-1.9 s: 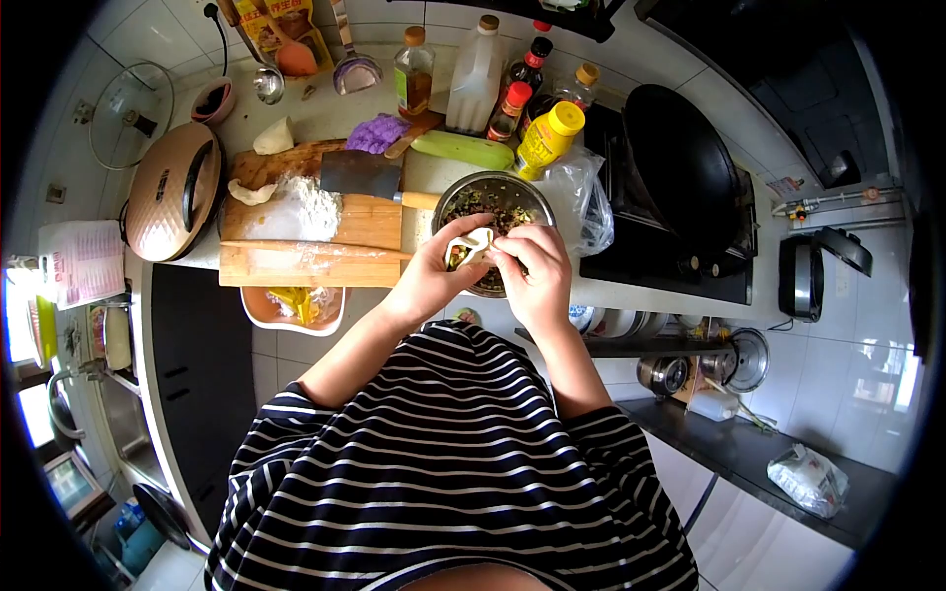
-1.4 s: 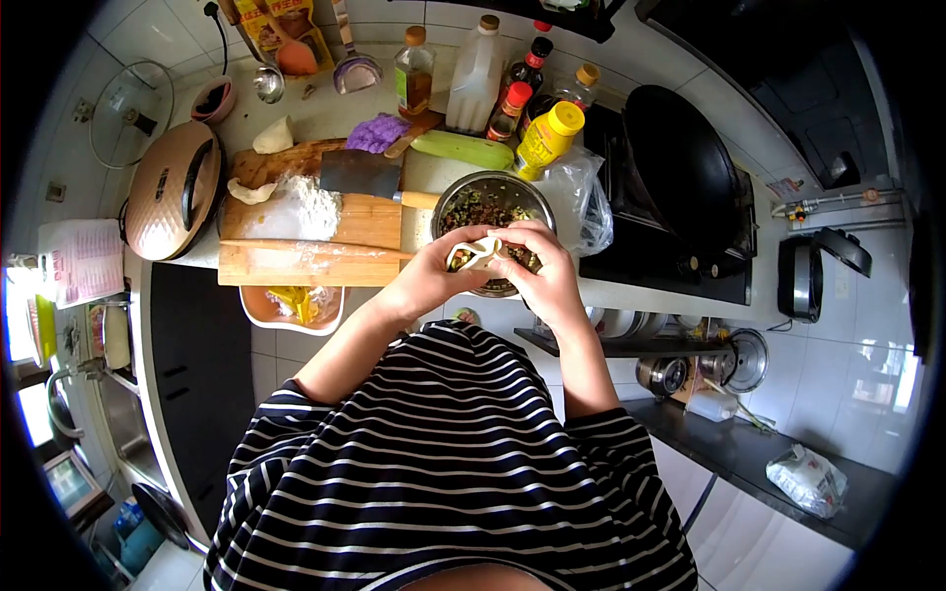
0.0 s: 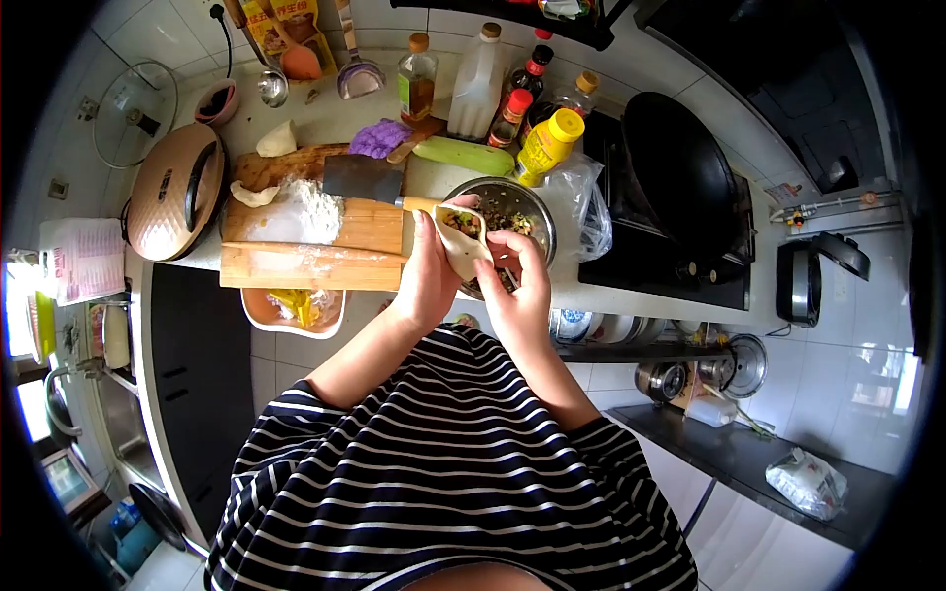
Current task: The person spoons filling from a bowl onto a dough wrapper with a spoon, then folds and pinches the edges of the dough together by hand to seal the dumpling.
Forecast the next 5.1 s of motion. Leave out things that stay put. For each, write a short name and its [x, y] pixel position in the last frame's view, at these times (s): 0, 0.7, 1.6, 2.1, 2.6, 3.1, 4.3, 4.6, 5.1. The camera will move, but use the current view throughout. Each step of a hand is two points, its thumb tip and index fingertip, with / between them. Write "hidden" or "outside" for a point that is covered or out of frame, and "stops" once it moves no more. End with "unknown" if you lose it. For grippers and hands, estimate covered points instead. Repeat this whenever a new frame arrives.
left hand: [417, 211]/[473, 200] [430, 213]/[478, 203] [444, 208]/[493, 202] [445, 208]/[494, 206] [445, 212]/[492, 211] [446, 215]/[492, 213] [453, 215]/[506, 215] [442, 212]/[507, 209] [431, 215]/[502, 207]
right hand: [478, 260]/[489, 238] [472, 252]/[481, 225] [504, 235]/[507, 218] [486, 247]/[492, 231] [482, 252]/[497, 235] [484, 242]/[493, 233] [483, 236]/[490, 228] [475, 230]/[492, 204] [472, 224]/[477, 217]

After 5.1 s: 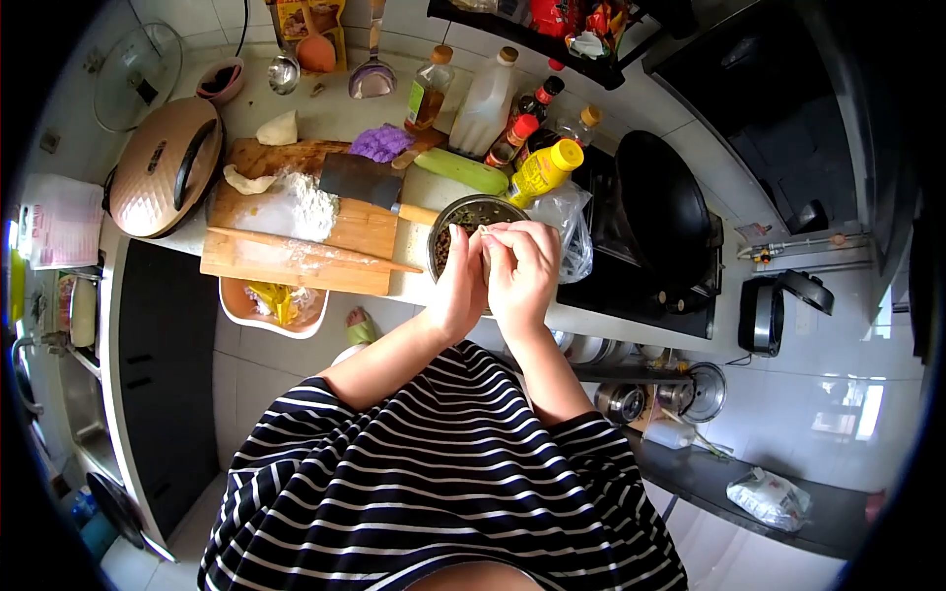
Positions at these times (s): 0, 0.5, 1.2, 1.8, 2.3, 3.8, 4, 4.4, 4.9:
filled dough dumpling: [483, 245] [469, 239] [464, 243] [463, 242] [468, 244] [513, 271] [508, 276] [523, 250] [519, 244]
left hand: [450, 223]/[513, 225] [440, 223]/[496, 221] [411, 212]/[484, 204] [412, 211]/[476, 209] [480, 254]/[486, 218] [542, 252]/[545, 244] [537, 259]/[543, 246] [523, 257]/[537, 240] [526, 255]/[528, 200]
right hand: [487, 237]/[493, 230] [470, 227]/[475, 220] [467, 232]/[472, 210] [472, 243]/[483, 219] [488, 243]/[489, 233] [517, 257]/[521, 208] [513, 260]/[519, 210] stops

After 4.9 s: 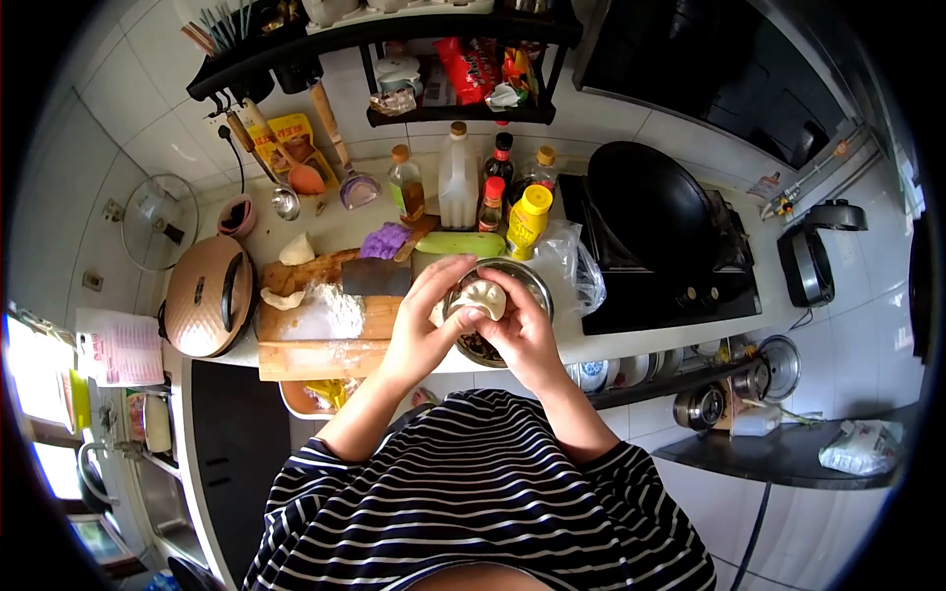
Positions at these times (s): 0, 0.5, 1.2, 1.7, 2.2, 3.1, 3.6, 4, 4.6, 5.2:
filled dough dumpling: [476, 303] [465, 320] [423, 370] [355, 380] [379, 357] [368, 351] [374, 350] stops
left hand: [480, 311]/[471, 265] [450, 301]/[452, 282] [398, 372]/[403, 358] [340, 372]/[346, 368] [372, 354]/[375, 347] [375, 385]/[370, 352] [380, 377]/[376, 346] stops
right hand: [474, 322]/[478, 274] [482, 303]/[476, 291] [432, 362]/[429, 358] [360, 371]/[362, 368] [386, 350]/[388, 347] [374, 367]/[374, 345] [385, 368]/[383, 342] [388, 368]/[383, 342] [375, 374]/[385, 347] [376, 374]/[386, 348]

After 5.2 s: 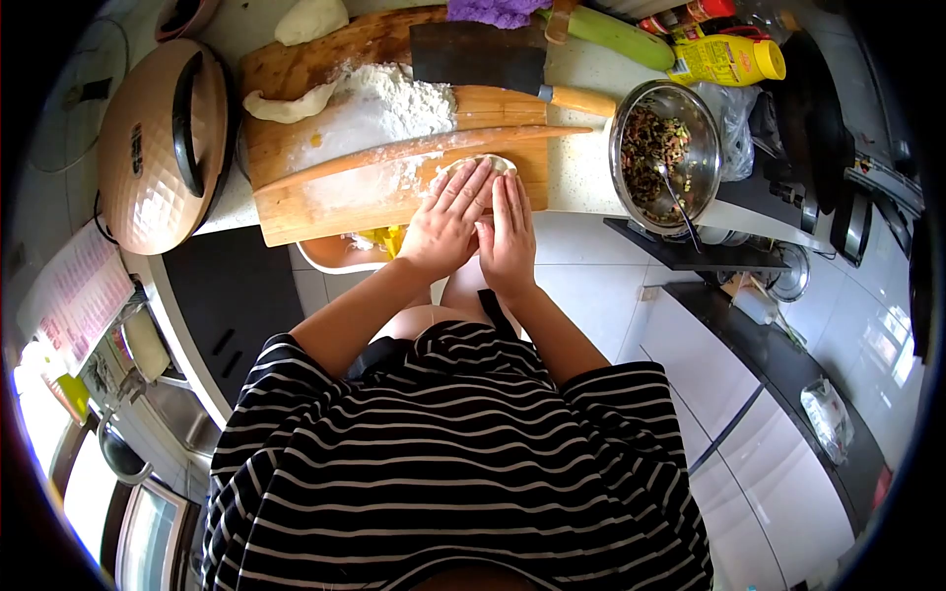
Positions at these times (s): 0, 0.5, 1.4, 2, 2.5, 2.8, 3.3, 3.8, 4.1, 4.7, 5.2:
left hand: [485, 223]/[494, 175] [459, 188]/[454, 156] [477, 187]/[477, 175] [482, 181]/[485, 174] [462, 173]/[465, 164] [472, 177]/[473, 172] [468, 196]/[475, 187] [490, 228]/[492, 173] [488, 228]/[491, 176] [490, 216]/[509, 173] [495, 233]/[501, 171]
right hand: [480, 219]/[500, 179] [499, 171]/[504, 164] [494, 181]/[499, 177] [500, 181]/[502, 173] [489, 182]/[498, 163] [494, 177]/[493, 171] [502, 196]/[499, 187] [489, 212]/[514, 169] [492, 209]/[512, 171] [485, 221]/[518, 183] [513, 211]/[538, 178]

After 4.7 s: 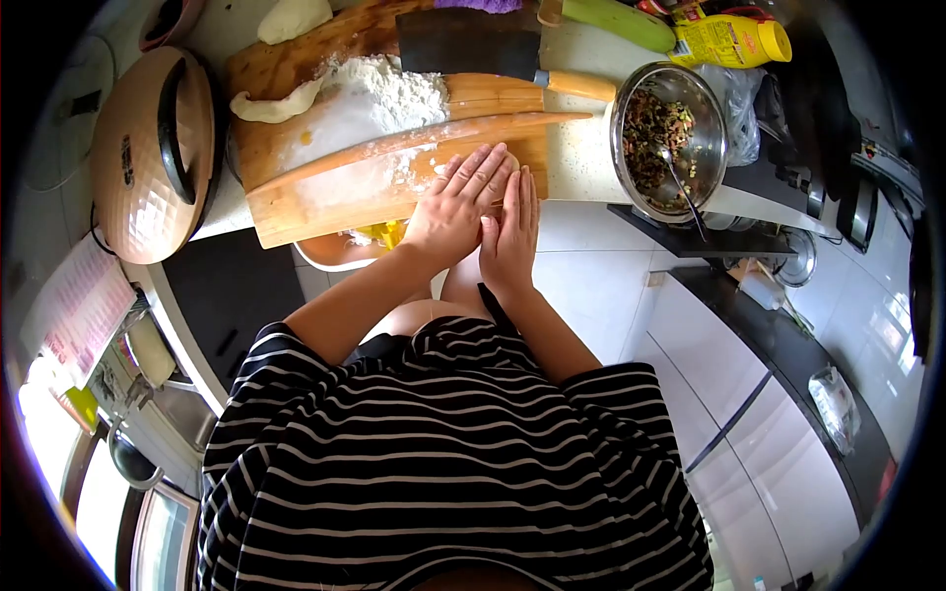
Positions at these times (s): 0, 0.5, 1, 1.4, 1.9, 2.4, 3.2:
filled dough dumpling: [489, 177] [493, 175] [483, 175] [490, 174] [489, 192] [470, 193] [466, 193]
left hand: [488, 208]/[506, 163] [494, 225]/[497, 161] [476, 223]/[474, 167] [476, 223]/[486, 169] [482, 216]/[494, 183] [455, 185]/[453, 154] [465, 234]/[461, 180]
right hand: [483, 214]/[516, 173] [512, 202]/[537, 168] [472, 207]/[500, 158] [520, 208]/[538, 162] [513, 221]/[519, 165] [499, 183]/[500, 183] [472, 222]/[486, 175]

